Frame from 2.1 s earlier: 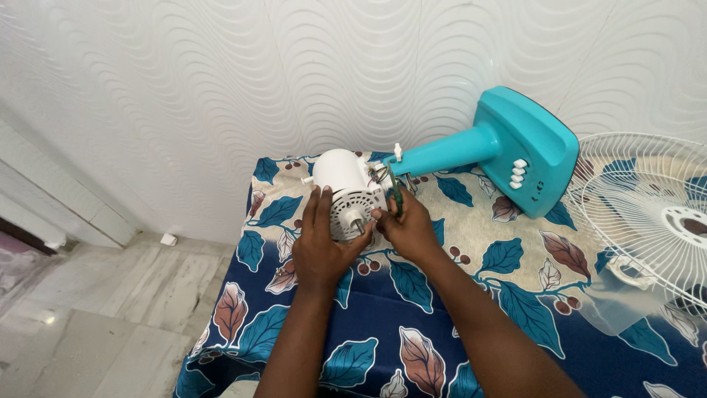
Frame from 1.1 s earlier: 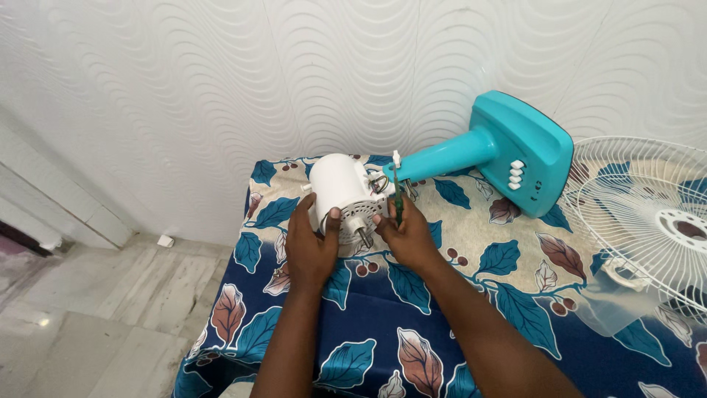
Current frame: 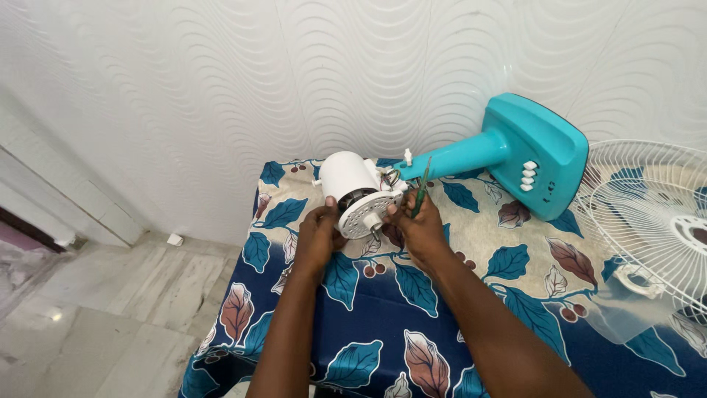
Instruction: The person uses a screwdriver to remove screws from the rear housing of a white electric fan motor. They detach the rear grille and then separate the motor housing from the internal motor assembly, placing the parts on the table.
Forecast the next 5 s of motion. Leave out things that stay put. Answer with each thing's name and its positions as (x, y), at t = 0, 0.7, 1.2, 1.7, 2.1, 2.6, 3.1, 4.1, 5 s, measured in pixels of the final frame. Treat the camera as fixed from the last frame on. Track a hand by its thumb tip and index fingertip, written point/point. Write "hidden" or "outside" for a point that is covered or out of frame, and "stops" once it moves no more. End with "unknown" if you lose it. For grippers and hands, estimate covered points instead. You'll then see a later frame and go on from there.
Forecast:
green-handled screwdriver: (421, 191) (414, 191) (423, 193) (424, 194) (423, 195) (421, 194) (434, 191) (447, 210) (474, 230)
round white perforated motor cover: (368, 214) (366, 219) (371, 228) (373, 233) (373, 234) (375, 235) (388, 238) (401, 239) (416, 232)
left hand: (332, 197)/(336, 209) (336, 198)/(345, 210) (336, 200)/(343, 210) (343, 207)/(339, 204) (345, 208)/(323, 208) (341, 214)/(322, 205) (342, 218)/(327, 200) (376, 223)/(366, 221) (400, 220)/(390, 214)
right hand: (389, 208)/(406, 204) (389, 205)/(404, 208) (397, 211)/(413, 208) (400, 216)/(414, 211) (396, 216)/(413, 214) (404, 220)/(413, 215) (416, 215)/(419, 208) (449, 218)/(449, 226) (459, 227)/(446, 227)

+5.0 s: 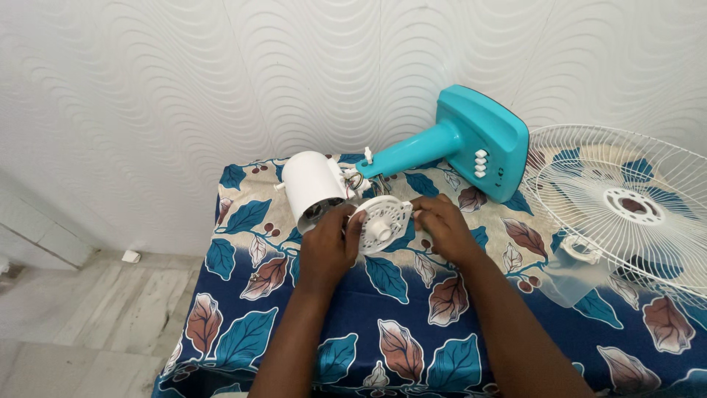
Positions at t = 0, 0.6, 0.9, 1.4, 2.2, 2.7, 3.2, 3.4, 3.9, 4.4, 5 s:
green-handled screwdriver: (426, 219) (436, 231) stops
round white perforated motor cover: (380, 224) (431, 215) (432, 211) (453, 201) (486, 191) (545, 197) (594, 197) (594, 200) (600, 192) (566, 199) (566, 199)
left hand: (363, 214)/(353, 209) (416, 232)/(410, 218) (419, 231)/(416, 219) (430, 219)/(431, 199) (447, 222)/(440, 190) (434, 210)/(427, 192) (432, 209)/(427, 194) (432, 209)/(426, 195) (430, 208)/(425, 195) (411, 199)/(408, 192) (386, 200)/(389, 187)
right hand: (422, 215)/(409, 217) (461, 193)/(453, 205) (463, 202)/(456, 205) (494, 200)/(500, 189) (490, 202)/(483, 193) (543, 196)/(544, 190) (597, 180)/(576, 178) (602, 187)/(583, 183) (599, 187)/(588, 184) (430, 202)/(430, 201) (423, 213)/(424, 206)

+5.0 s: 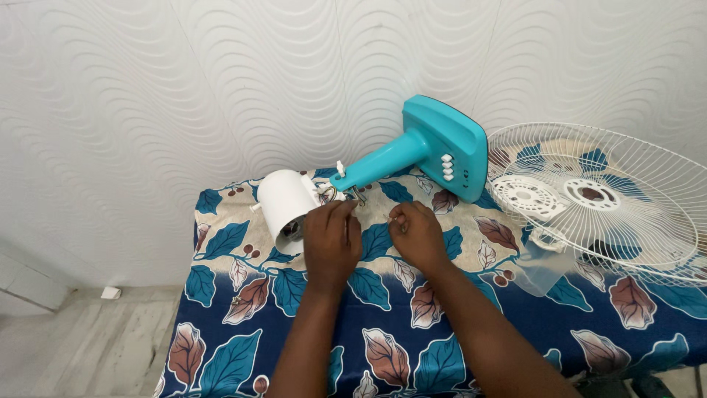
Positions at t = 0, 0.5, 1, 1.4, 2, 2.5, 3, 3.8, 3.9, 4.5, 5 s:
white cylindrical motor housing: (287, 200) (287, 200) (281, 208) (279, 207) (280, 203) (278, 201) (278, 200) (271, 201) stops
left hand: (352, 216)/(353, 203) (245, 212)/(231, 208) (262, 213)/(248, 210) (263, 211)/(261, 205) (266, 208)/(257, 204) (267, 207)/(256, 203) (237, 210)/(256, 203) (254, 207)/(251, 199) (253, 206)/(243, 197) (223, 210)/(262, 195) (221, 211)/(263, 196)
right hand: (393, 223)/(393, 216) (387, 227)/(390, 224) (313, 234)/(315, 237) (303, 244)/(304, 245) stops

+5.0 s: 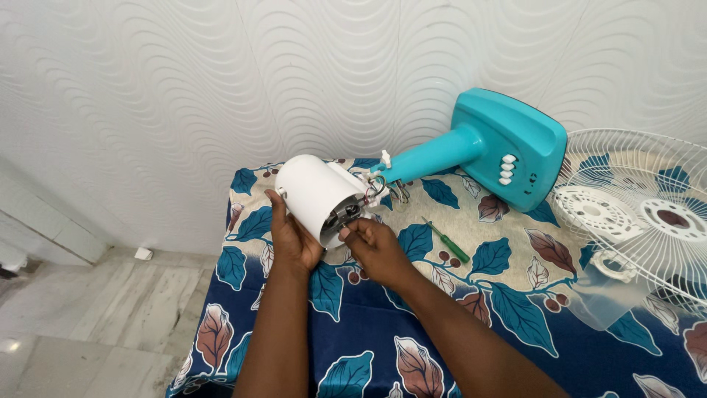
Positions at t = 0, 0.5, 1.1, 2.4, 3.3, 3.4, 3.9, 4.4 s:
white cylindrical motor housing: (316, 192) (315, 194) (312, 195) (309, 194) (307, 193) (307, 193) (303, 194) (264, 195)
grey metal fan motor with shaft: (341, 217) (339, 217) (338, 217) (338, 216) (340, 215) (341, 214) (341, 213) (327, 210)
left hand: (265, 191)/(307, 179) (270, 192)/(308, 179) (282, 187)/(290, 181) (284, 186)/(275, 181) (258, 196)/(272, 183) (256, 195)/(272, 179) (259, 193)/(259, 186) (220, 206)/(217, 203)

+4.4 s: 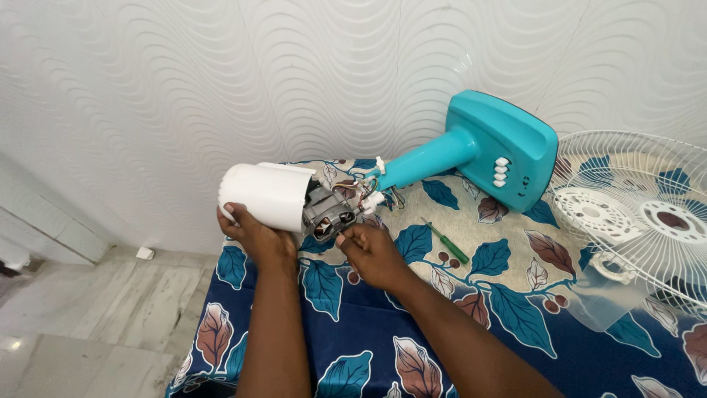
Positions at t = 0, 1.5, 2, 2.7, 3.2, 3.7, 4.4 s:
white cylindrical motor housing: (266, 197) (239, 206) (224, 211) (247, 209) (293, 209) (322, 202) (456, 134)
grey metal fan motor with shaft: (328, 212) (326, 220) (327, 221) (327, 222) (331, 251) (349, 255) (335, 225)
left hand: (223, 208)/(220, 204) (191, 224)/(189, 207) (171, 237)/(175, 214) (194, 220)/(219, 181) (235, 202)/(266, 171) (255, 204)/(287, 188) (280, 199)/(301, 192)
right hand: (339, 240)/(341, 249) (341, 240)/(347, 248) (342, 239)/(347, 249) (346, 235)/(348, 243) (346, 232)/(343, 233) (378, 214)/(366, 215) (449, 192)/(444, 188)

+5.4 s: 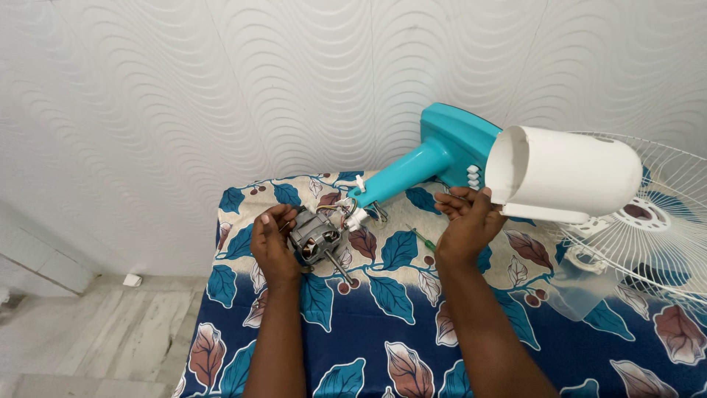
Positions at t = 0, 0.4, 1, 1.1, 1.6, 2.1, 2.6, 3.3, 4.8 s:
green-handled screwdriver: (428, 244) (428, 244) (428, 244) (428, 244) (428, 244) hidden hidden hidden (355, 239)
white cylindrical motor housing: (563, 174) (584, 186) (599, 198) stops
left hand: (264, 216)/(282, 208) (296, 219)/(299, 209) (285, 216)/(293, 212) (281, 216)/(290, 213) (278, 216)/(278, 215) (268, 222)/(261, 219) (267, 220)/(267, 216) (267, 220)/(269, 218) (270, 214)/(278, 227)
right hand: (487, 189)/(488, 185) (512, 190)/(509, 188) (491, 183)/(478, 191) (465, 183)/(459, 193) (447, 188)/(442, 199) (406, 228)/(412, 220) (397, 228)/(410, 215) (419, 197)/(424, 206) (366, 242)/(361, 233)

